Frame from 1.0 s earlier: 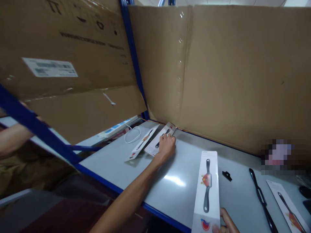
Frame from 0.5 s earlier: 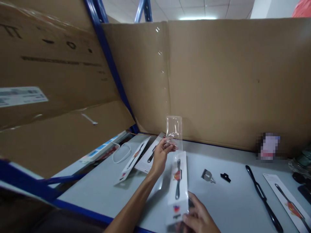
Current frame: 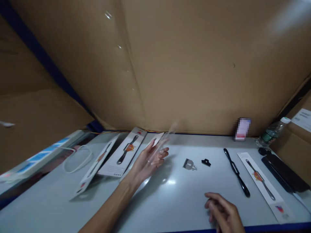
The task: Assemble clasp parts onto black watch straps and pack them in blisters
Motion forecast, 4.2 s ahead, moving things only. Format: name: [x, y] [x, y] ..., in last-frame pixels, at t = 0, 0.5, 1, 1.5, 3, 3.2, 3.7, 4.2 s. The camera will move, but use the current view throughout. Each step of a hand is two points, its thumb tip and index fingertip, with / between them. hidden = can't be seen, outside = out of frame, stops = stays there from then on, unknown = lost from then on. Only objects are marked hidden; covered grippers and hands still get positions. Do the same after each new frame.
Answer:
clear plastic blister: [158, 149] [169, 154] [165, 146] [163, 145] [171, 146] stops
black strap-shaped tool body: [235, 170] [234, 170] [234, 169] [237, 170] [192, 160] [179, 149] [178, 156] [179, 157]
left hand: [158, 142]/[166, 139] [163, 143]/[172, 142] [152, 139]/[160, 134] [165, 143]/[170, 144] [196, 164]/[191, 167] [188, 150]/[189, 151] [177, 149]/[190, 154] [177, 149]/[187, 157]
right hand: [216, 197]/[210, 194] [239, 180]/[243, 176] [238, 180]/[240, 178] [244, 180]/[242, 182] [201, 153]/[202, 158] [208, 138]/[208, 143] [202, 162]/[198, 161] [207, 162]/[207, 165]

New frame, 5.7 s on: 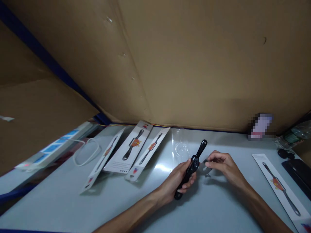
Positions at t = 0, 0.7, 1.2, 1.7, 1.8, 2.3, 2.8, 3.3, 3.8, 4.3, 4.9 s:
black strap-shaped tool body: [193, 164] [197, 165] [196, 164] [197, 165] [197, 165] [194, 164] [194, 162] [206, 190] [203, 188] [200, 169] [196, 164]
flat silver metal blade: [204, 164] [200, 165] [198, 168] [198, 168] [198, 168] [213, 156] [213, 156] [207, 169] [207, 189] [202, 170] [198, 164]
left hand: [194, 157]/[194, 171] [202, 168]/[199, 174] [201, 168]/[202, 177] [202, 168]/[202, 177] [202, 169]/[202, 176] [198, 170]/[194, 169] [199, 167]/[195, 169] [205, 197]/[200, 196] [208, 193]/[206, 194] [204, 173]/[196, 179] [200, 165]/[194, 171]
right hand: [205, 162]/[208, 163] [199, 163]/[205, 170] [199, 163]/[205, 171] [199, 164]/[206, 171] [198, 166]/[205, 171] [214, 154]/[217, 155] [214, 154]/[218, 156] [210, 166]/[205, 167] [206, 181]/[203, 185] [226, 147]/[224, 146] [216, 161]/[217, 158]

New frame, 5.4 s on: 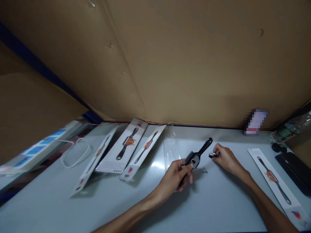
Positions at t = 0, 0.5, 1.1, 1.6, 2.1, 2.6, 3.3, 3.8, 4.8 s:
small black clamp cap: [213, 155] [209, 161] [197, 166] [197, 163] [193, 158] [194, 160] [194, 160] [195, 161] [194, 164]
small silver thumbscrew: [205, 170] [205, 170] [205, 170] [205, 170] [205, 169] [210, 163] [200, 164] [200, 164] [197, 166]
left hand: [197, 163]/[192, 171] [198, 164]/[195, 171] [197, 172]/[197, 172] [199, 166]/[194, 171] [195, 161]/[190, 166] [196, 162]/[192, 166] [196, 162]/[196, 155] [196, 163]/[193, 168] [198, 165]/[194, 171]
right hand: [215, 159]/[213, 154] [209, 158]/[211, 160] [199, 161]/[201, 164] [207, 154]/[207, 156] [208, 170]/[204, 173] [210, 164]/[209, 167] [199, 165]/[200, 170] [200, 165]/[202, 170] [199, 165]/[197, 170]

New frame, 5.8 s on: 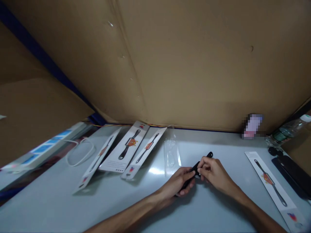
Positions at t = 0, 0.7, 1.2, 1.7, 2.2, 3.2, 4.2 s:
left hand: [199, 171]/[199, 177] [198, 170]/[196, 176] [197, 168]/[196, 174] [194, 163]/[194, 178] [195, 164]/[195, 178] [195, 162]/[194, 178] [195, 165]/[194, 179]
right hand: [200, 169]/[200, 171] [200, 168]/[197, 171] [199, 170]/[194, 170] [200, 173]/[194, 170] [196, 170]/[201, 175] [196, 167]/[202, 179] [202, 159]/[204, 167]

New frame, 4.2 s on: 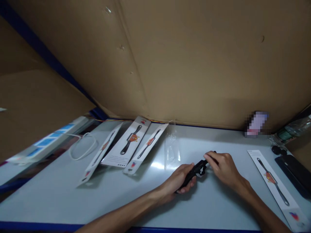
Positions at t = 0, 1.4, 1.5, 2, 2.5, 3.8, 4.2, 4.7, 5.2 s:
left hand: [197, 162]/[196, 176] [196, 162]/[195, 176] [196, 162]/[196, 176] [199, 165]/[197, 176] [202, 174]/[198, 175] [201, 169]/[198, 173] stops
right hand: [205, 156]/[206, 165] [210, 168]/[203, 173] [209, 171]/[201, 176] [207, 164]/[201, 165] [212, 166]/[209, 171] [200, 174]/[205, 171] [200, 174]/[205, 171] [200, 175]/[205, 172] [207, 166]/[206, 171]

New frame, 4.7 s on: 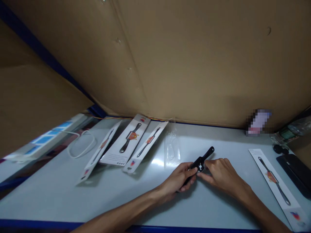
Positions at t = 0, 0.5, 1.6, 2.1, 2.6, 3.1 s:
left hand: [201, 167]/[197, 173] [202, 168]/[199, 171] [202, 168]/[199, 173] [202, 168]/[198, 173] [197, 159]/[197, 169] [204, 169]/[204, 158]
right hand: [200, 173]/[205, 170] [208, 165]/[206, 170] [202, 168]/[199, 168] [199, 167]/[203, 168] [197, 163]/[201, 163] [212, 142]/[212, 154]

